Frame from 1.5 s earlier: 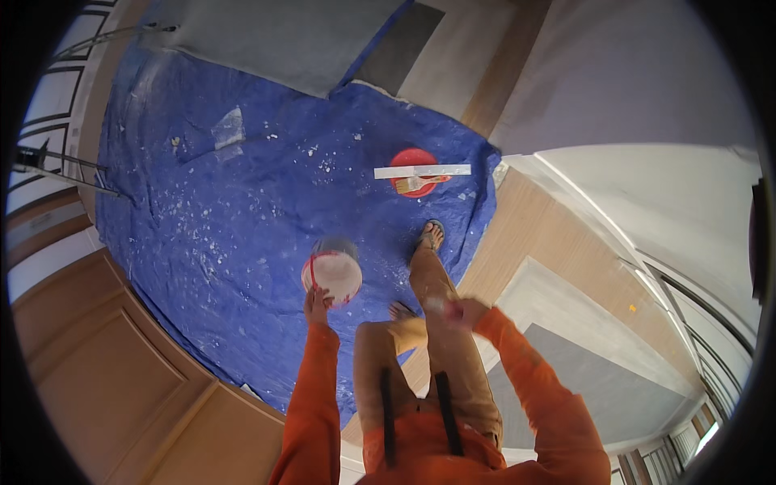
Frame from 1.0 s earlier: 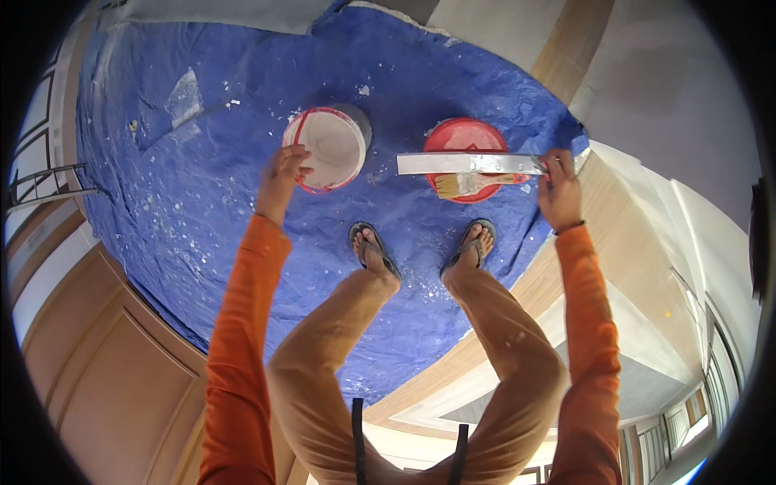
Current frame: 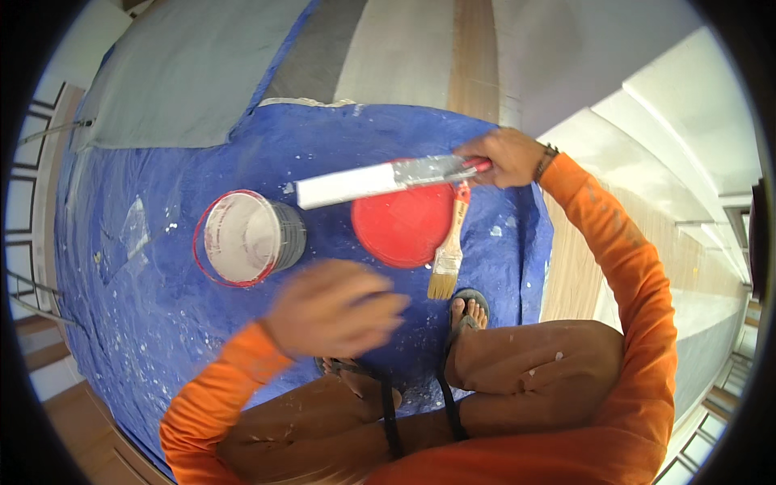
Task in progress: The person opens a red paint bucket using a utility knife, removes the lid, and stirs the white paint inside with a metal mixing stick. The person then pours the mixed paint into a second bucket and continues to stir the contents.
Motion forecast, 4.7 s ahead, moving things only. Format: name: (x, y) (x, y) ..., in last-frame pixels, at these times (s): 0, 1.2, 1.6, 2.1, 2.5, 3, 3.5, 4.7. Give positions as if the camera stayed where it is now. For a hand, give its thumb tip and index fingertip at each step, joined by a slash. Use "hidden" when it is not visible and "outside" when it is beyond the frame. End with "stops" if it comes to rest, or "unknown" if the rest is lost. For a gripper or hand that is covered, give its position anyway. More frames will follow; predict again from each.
paint bucket with red lid: (404, 218) (399, 216) (400, 215) (390, 225) (368, 249) (369, 243) (378, 237) (403, 234)
flat metal mixing stick: (386, 179) (421, 162) (452, 174) stops
wooden paintbrush with orange tip: (451, 246) (475, 211) stops
red utility knife: (470, 165) (468, 165) (467, 202) (440, 187) (365, 175) (399, 154) (418, 207) (451, 250)
left hand: (382, 322)/(396, 302) (359, 227)/(358, 212) (345, 189)/(356, 185) (314, 208)/(332, 208) (308, 277)/(318, 265) (307, 261)/(305, 250) (306, 222)/(311, 209) (389, 171)/(384, 172)
right hand: (474, 180)/(459, 157) (453, 174)/(452, 178) (451, 203)/(451, 229) (420, 192)/(424, 214) (354, 188)/(366, 198) (381, 157)/(385, 176) (405, 211)/(398, 203) (455, 254)/(442, 257)

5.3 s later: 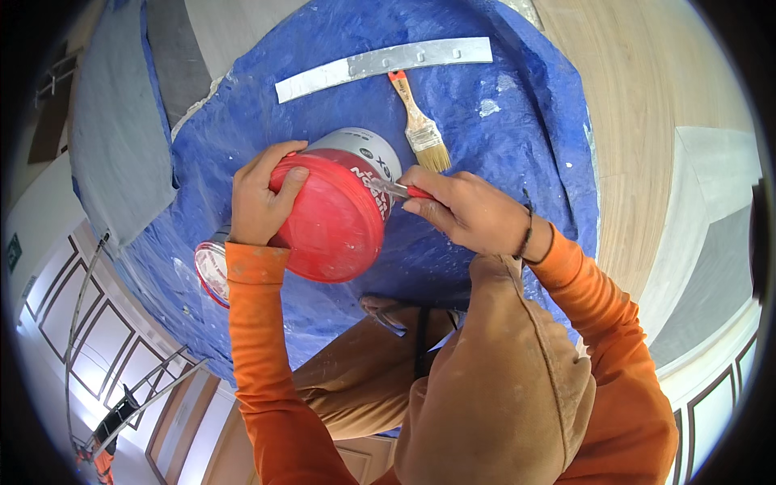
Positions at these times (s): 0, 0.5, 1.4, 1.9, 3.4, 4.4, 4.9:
red utility knife: (415, 192) (413, 201) (429, 228) (413, 205) (443, 210) (445, 202) (436, 236)
left hand: (306, 167)/(300, 145) (311, 169)/(300, 145) (309, 167)/(299, 146) (308, 164)/(307, 145) (302, 159)/(313, 146) stops
right hand: (411, 210)/(405, 192) (412, 208)/(415, 194) (401, 208)/(409, 233) (397, 216)/(404, 209) (400, 196)/(412, 216) (403, 198)/(424, 212) (397, 216)/(410, 234)

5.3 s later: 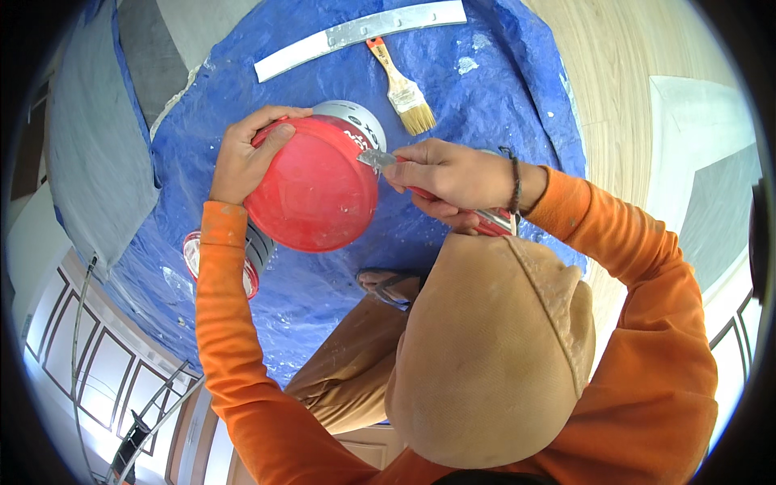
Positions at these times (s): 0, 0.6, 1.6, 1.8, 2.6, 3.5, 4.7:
red utility knife: (434, 194) (434, 190) (428, 177) (431, 170) (406, 224) (372, 141) (376, 153)
right hand: (389, 175)/(399, 198) (390, 169)/(399, 190) (385, 156)/(402, 181) (386, 153)/(396, 177) (368, 172)/(369, 199) (376, 157)/(381, 149) (395, 175)/(402, 162)

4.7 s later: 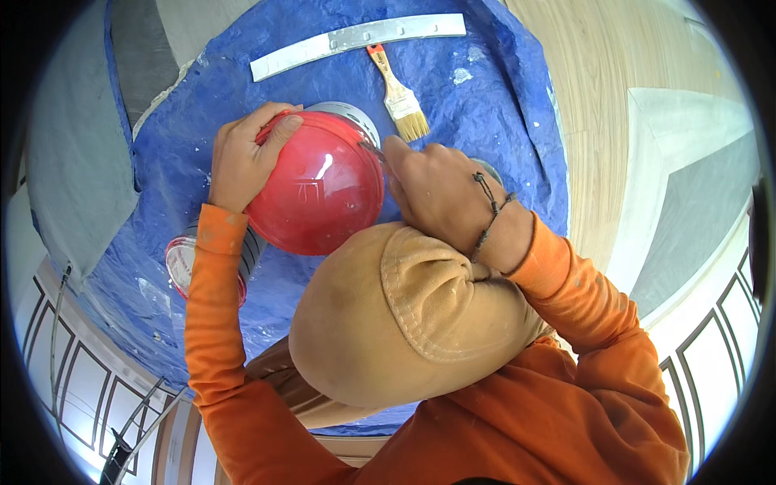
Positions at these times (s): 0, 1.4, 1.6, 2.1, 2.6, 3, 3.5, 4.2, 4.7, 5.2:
red utility knife: (381, 156) (387, 164) (430, 192) (408, 196) (407, 197) (374, 155) (373, 152) (437, 97) (391, 145) (377, 148)
left hand: (297, 117)/(292, 109) (294, 123)/(290, 115) (293, 120)/(289, 113) (289, 121)/(293, 106) (331, 133)/(337, 105) (305, 146)/(292, 114) (302, 147)/(289, 112) (345, 151)/(347, 136) (325, 140)/(334, 122) (325, 142)/(336, 127)
right hand: (399, 178)/(406, 167) (398, 177)/(404, 171) (392, 169)/(400, 188) (382, 164)/(383, 192) (378, 163)/(376, 185) (381, 171)/(377, 159) (379, 169)/(371, 138) (430, 105)/(434, 92) (400, 155)/(386, 140) (385, 158)/(377, 141)

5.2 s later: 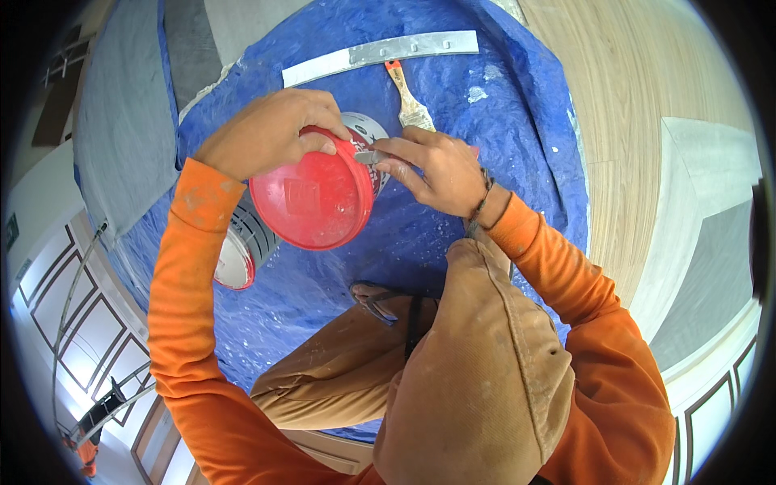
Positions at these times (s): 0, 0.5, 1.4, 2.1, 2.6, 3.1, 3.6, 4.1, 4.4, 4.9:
red utility knife: (378, 158) (383, 153) (375, 145) (381, 151) (360, 142) (354, 136) (349, 129) (359, 133) (426, 130) (505, 135)
left hand: (327, 148)/(339, 136) (351, 150)/(345, 139) (298, 132)/(287, 124) (301, 127)/(290, 124) (291, 127)/(289, 125) (283, 124)/(285, 127) (290, 124)/(287, 125) (297, 122)/(311, 109) (345, 136)/(346, 124) (349, 115)/(336, 120)
right hand: (383, 168)/(380, 151) (379, 166)/(384, 148) (368, 155)/(370, 143) (377, 161)/(376, 144) (362, 152)/(362, 129) (359, 137)/(346, 121) (355, 118)/(342, 122) (366, 130)/(349, 124) (420, 132)/(414, 123) (479, 132)/(478, 112)

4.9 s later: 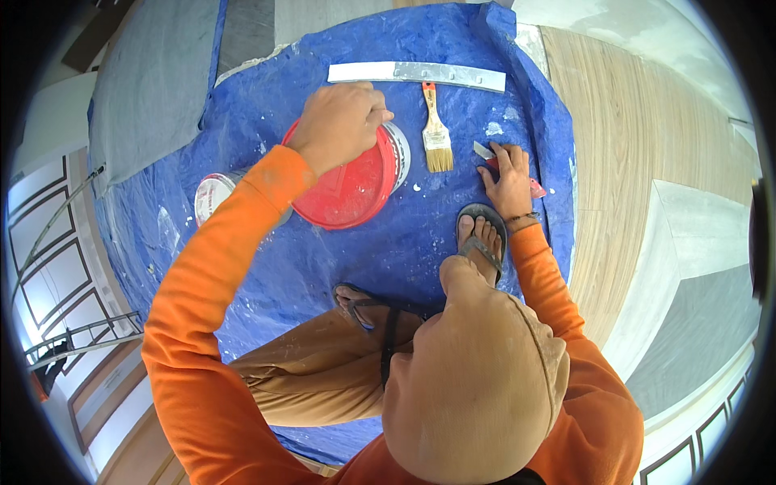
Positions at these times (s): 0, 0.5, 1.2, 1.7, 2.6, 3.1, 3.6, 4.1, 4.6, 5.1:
paint bucket with red lid: (350, 173) (342, 172) (341, 173) (337, 172) (347, 174) (361, 203) (355, 218) (355, 214) (340, 207) (336, 209)
red utility knife: (509, 170) (430, 155) (397, 144) (396, 141) (476, 160) hidden hidden hidden hidden hidden
left hand: (386, 116)/(372, 118) (381, 111)/(372, 114) (384, 114)/(378, 112) (385, 108)/(373, 108) (368, 88)/(362, 96) (304, 142)/(320, 147) (313, 176)/(322, 152) (319, 154)/(337, 159) (304, 170)/(317, 168) (274, 183)/(288, 181)
right hand: (486, 165)/(490, 147) (436, 166)/(423, 143) (410, 166)/(395, 134) (410, 163)/(395, 134) (358, 141)/(365, 115) (341, 175)/(336, 165) (333, 191)/(342, 156) (369, 181)/(377, 156) (367, 182)/(369, 155) (369, 181)/(369, 156)

